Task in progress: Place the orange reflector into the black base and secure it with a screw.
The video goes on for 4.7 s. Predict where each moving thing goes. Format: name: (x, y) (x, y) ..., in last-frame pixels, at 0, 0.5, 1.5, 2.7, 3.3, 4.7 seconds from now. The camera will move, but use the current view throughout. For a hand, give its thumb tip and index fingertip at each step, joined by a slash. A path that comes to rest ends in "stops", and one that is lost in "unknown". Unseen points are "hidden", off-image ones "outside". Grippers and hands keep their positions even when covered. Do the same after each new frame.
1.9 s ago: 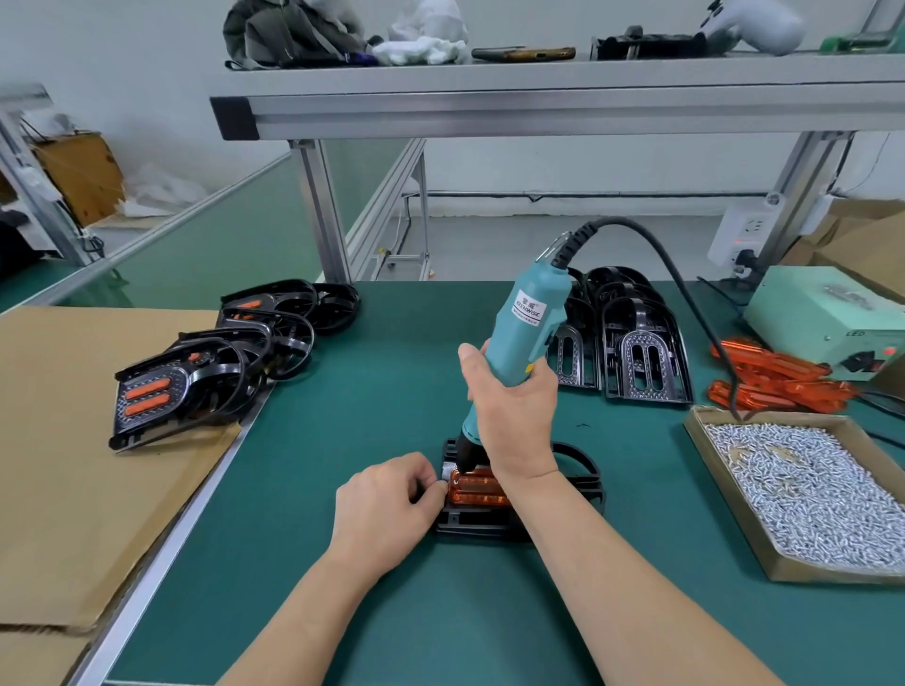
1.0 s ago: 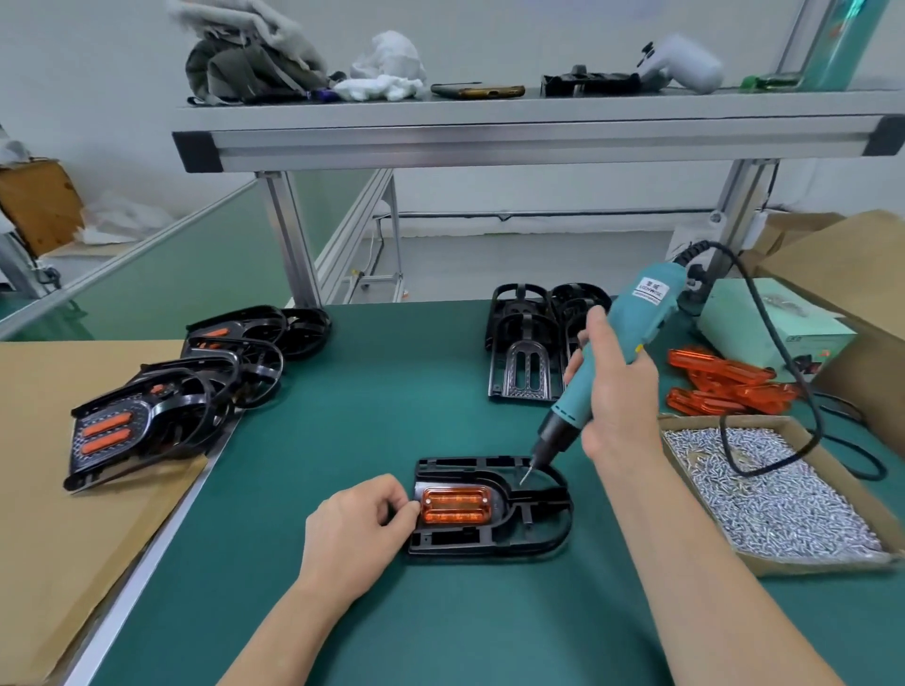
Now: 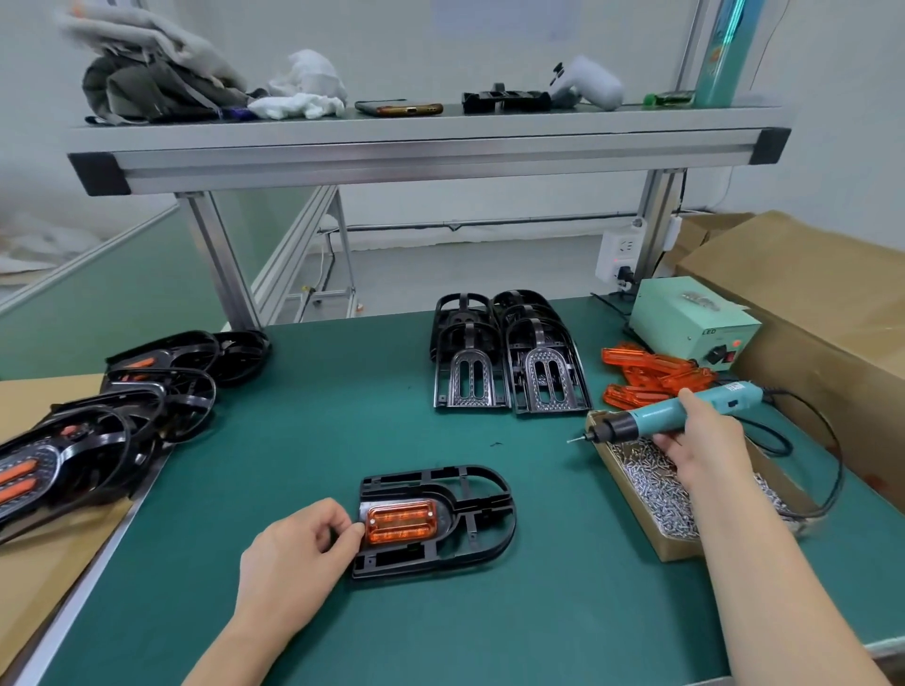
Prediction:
black base with orange reflector: (433, 522) (433, 522) (433, 522) (447, 504) (414, 439) (36, 520)
left hand: (358, 524)/(346, 519) (357, 517)/(344, 525) (417, 513)/(430, 462) (423, 546)/(441, 512) (352, 479)/(323, 472) (53, 559)/(69, 562)
right hand: (678, 390)/(685, 401) (682, 407)/(710, 422) (411, 514)/(402, 497) (530, 510)/(483, 468) (479, 450)/(471, 470) (439, 470)/(415, 491)

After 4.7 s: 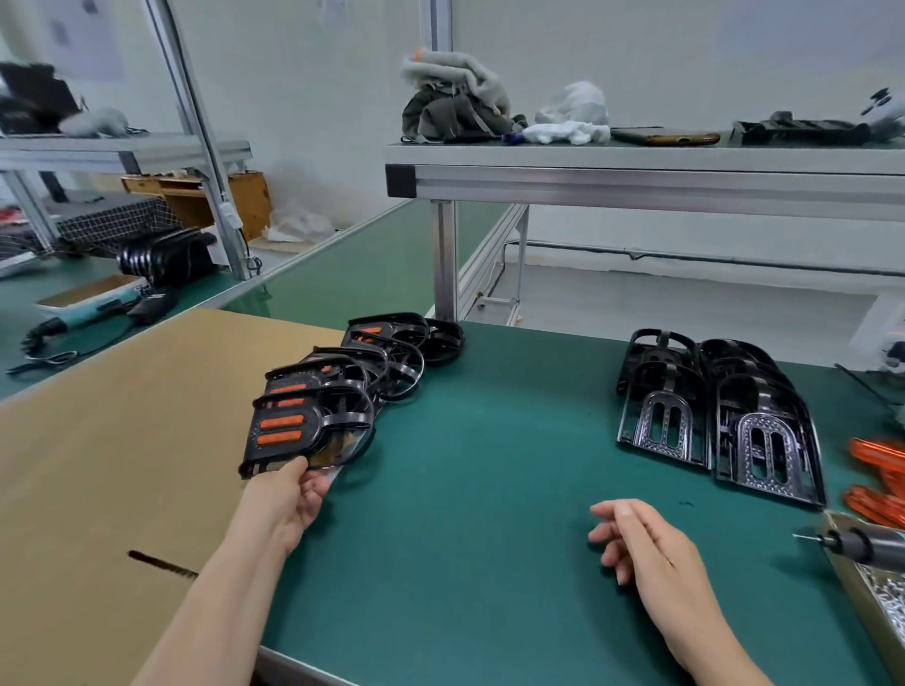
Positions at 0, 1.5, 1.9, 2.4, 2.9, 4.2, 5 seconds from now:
black plastic base: (666, 414) (666, 414) (654, 422) (631, 472) (591, 498) (656, 570) (657, 586)
left hand: (303, 460)/(313, 467) (481, 489)/(471, 514) (530, 503)/(517, 511) (574, 553)/(571, 493) (572, 511)/(565, 496) (550, 544)/(562, 525) (540, 537)/(557, 541)
right hand: (621, 508)/(593, 519) (673, 480)/(675, 448) (690, 497)/(673, 455) (680, 532)/(659, 512) (634, 489)/(610, 462) (903, 515)/outside outside

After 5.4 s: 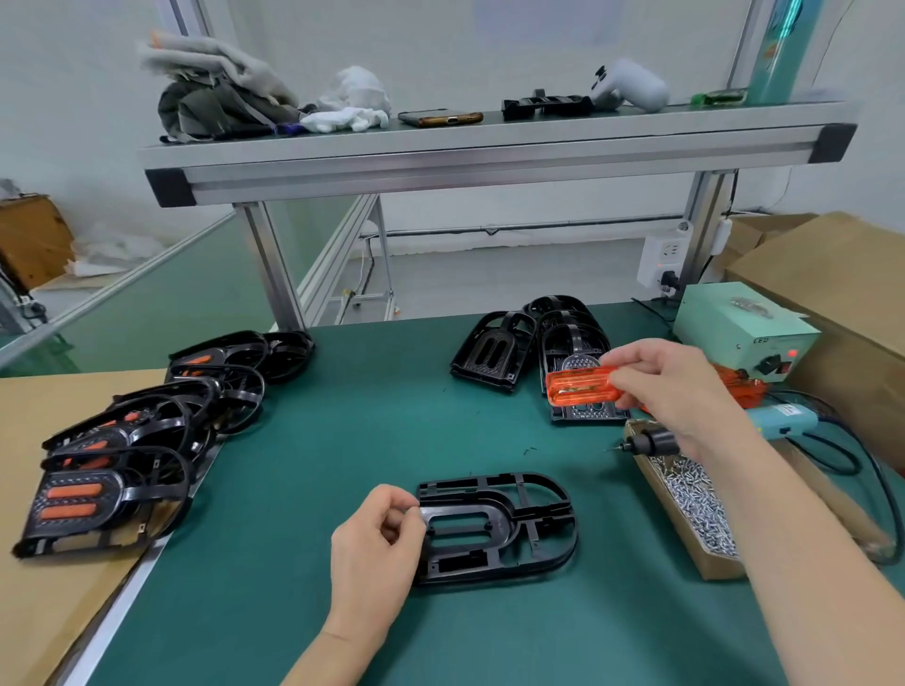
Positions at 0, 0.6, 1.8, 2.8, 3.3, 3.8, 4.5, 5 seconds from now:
orange reflector: (584, 386) (483, 464) (439, 493) (450, 516) (458, 529) (457, 527) (453, 527) (477, 529)
left hand: (414, 514)/(421, 516) (435, 507)/(434, 501) (459, 528)/(444, 491) (436, 529)/(441, 472) (406, 504)/(418, 501) (425, 520)/(437, 510) (422, 525)/(439, 518) (430, 524)/(439, 526)
right hand: (616, 381)/(602, 364) (522, 457)/(510, 441) (450, 506)/(466, 504) (484, 517)/(481, 500) (482, 512)/(482, 514) (485, 505)/(484, 506) (481, 505)/(485, 509) (537, 469)/(538, 474)

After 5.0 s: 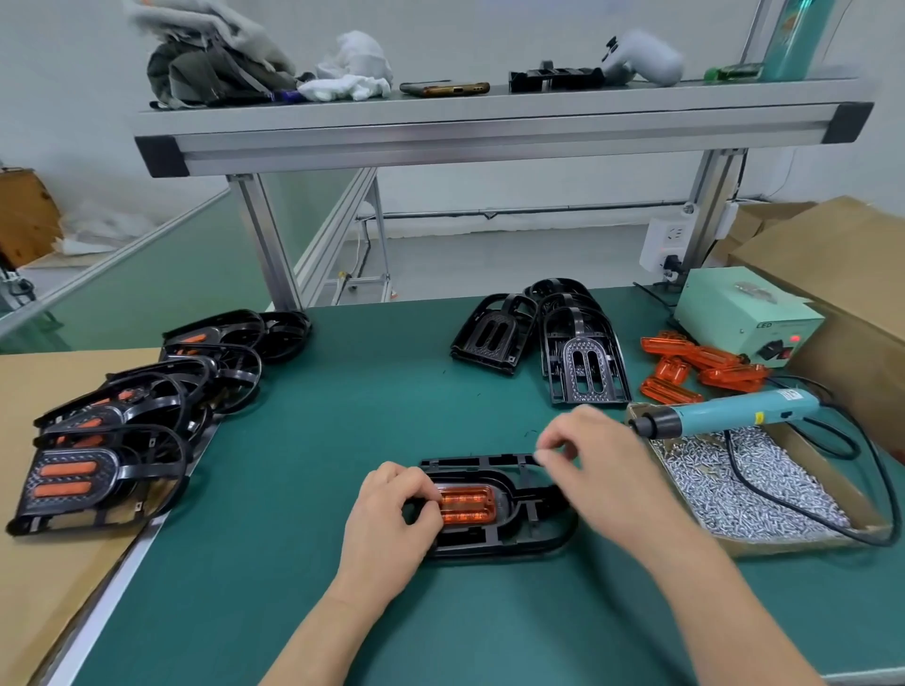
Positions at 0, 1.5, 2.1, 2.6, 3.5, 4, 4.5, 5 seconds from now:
teal electric screwdriver: (727, 413) (727, 413) (727, 413) (726, 414) (685, 366) (622, 356) (627, 354) (630, 356)
left hand: (431, 505)/(441, 507) (457, 458)/(477, 463) (495, 485)/(513, 472) (485, 482)/(494, 471) (482, 494)/(483, 482) (478, 490)/(472, 478) (490, 491)/(492, 487) (488, 490)/(494, 489)
right hand: (540, 451)/(541, 456) (638, 435)/(631, 438) (535, 453)/(519, 447) (707, 420)/(718, 420) (650, 321)/(658, 327) (575, 323)/(594, 331) (576, 322)/(592, 337) (576, 324)/(591, 338)

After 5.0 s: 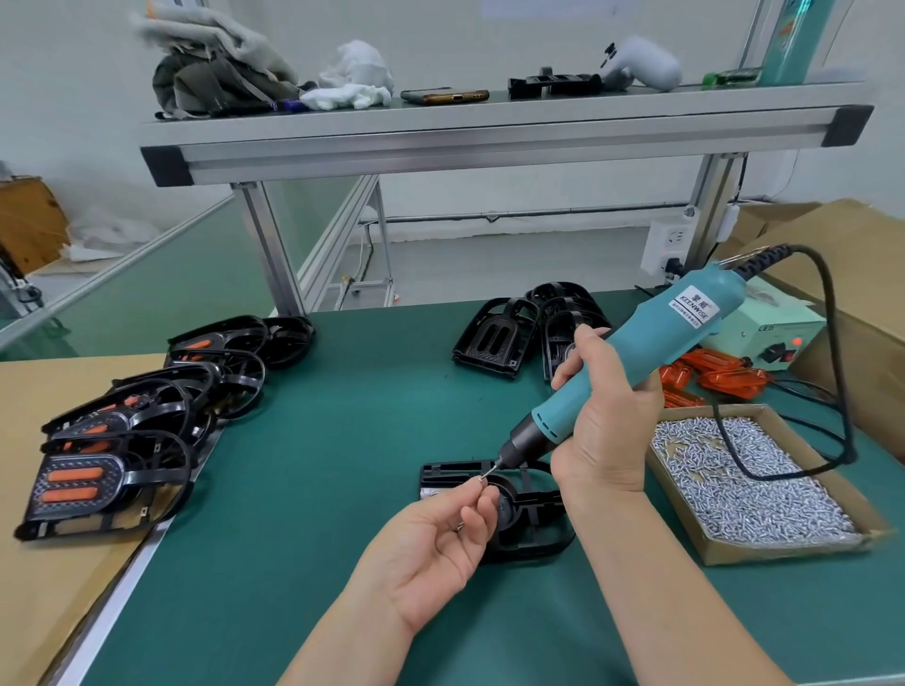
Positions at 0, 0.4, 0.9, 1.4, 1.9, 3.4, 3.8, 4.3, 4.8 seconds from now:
teal electric screwdriver: (628, 361) (611, 354) (570, 367) (554, 371) (547, 372) (590, 373) (580, 370) (568, 375) (571, 374)
small silver screw: (458, 526) hidden hidden hidden hidden hidden hidden (444, 500) (448, 497)
left hand: (489, 495)/(495, 493) (482, 491)/(481, 488) (452, 488)/(405, 491) (458, 492)/(405, 492) (457, 494)/(407, 493) (409, 489)/(414, 486) (428, 503)/(443, 491) (439, 508)/(442, 497) (444, 508)/(447, 497)
right hand: (575, 329)/(590, 343) (565, 327)/(580, 342) (525, 352)/(539, 368) (510, 360)/(522, 376) (500, 364)/(513, 386) (548, 341)/(560, 361) (542, 333)/(553, 356) (532, 335)/(544, 356) (533, 334)/(544, 356)

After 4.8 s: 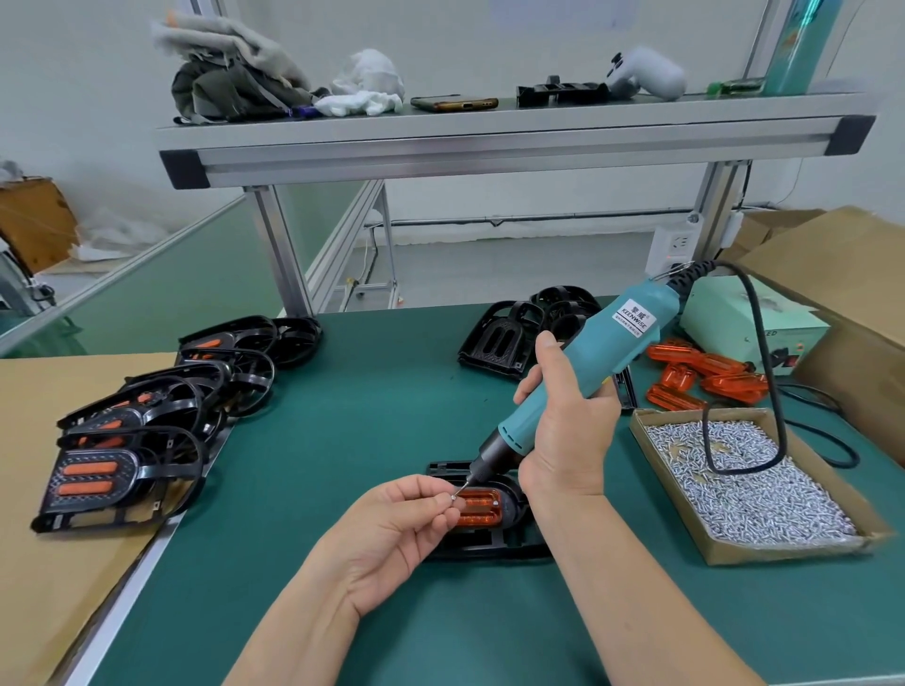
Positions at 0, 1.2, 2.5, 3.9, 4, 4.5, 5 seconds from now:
teal electric screwdriver: (578, 373) (571, 382) (490, 365) (569, 343) (610, 336) (699, 410) (702, 421)
left hand: (451, 506)/(454, 494) (456, 488)/(451, 471) (430, 505)/(401, 520) (433, 506)/(415, 521) (431, 505)/(414, 521) (432, 507)/(414, 522) (432, 496)/(409, 518)
right hand: (540, 335)/(551, 357) (540, 344)/(552, 360) (446, 355)/(460, 375) (529, 310)/(541, 328) (593, 299)/(596, 319) (698, 379)/(708, 397) (701, 392)/(753, 411)

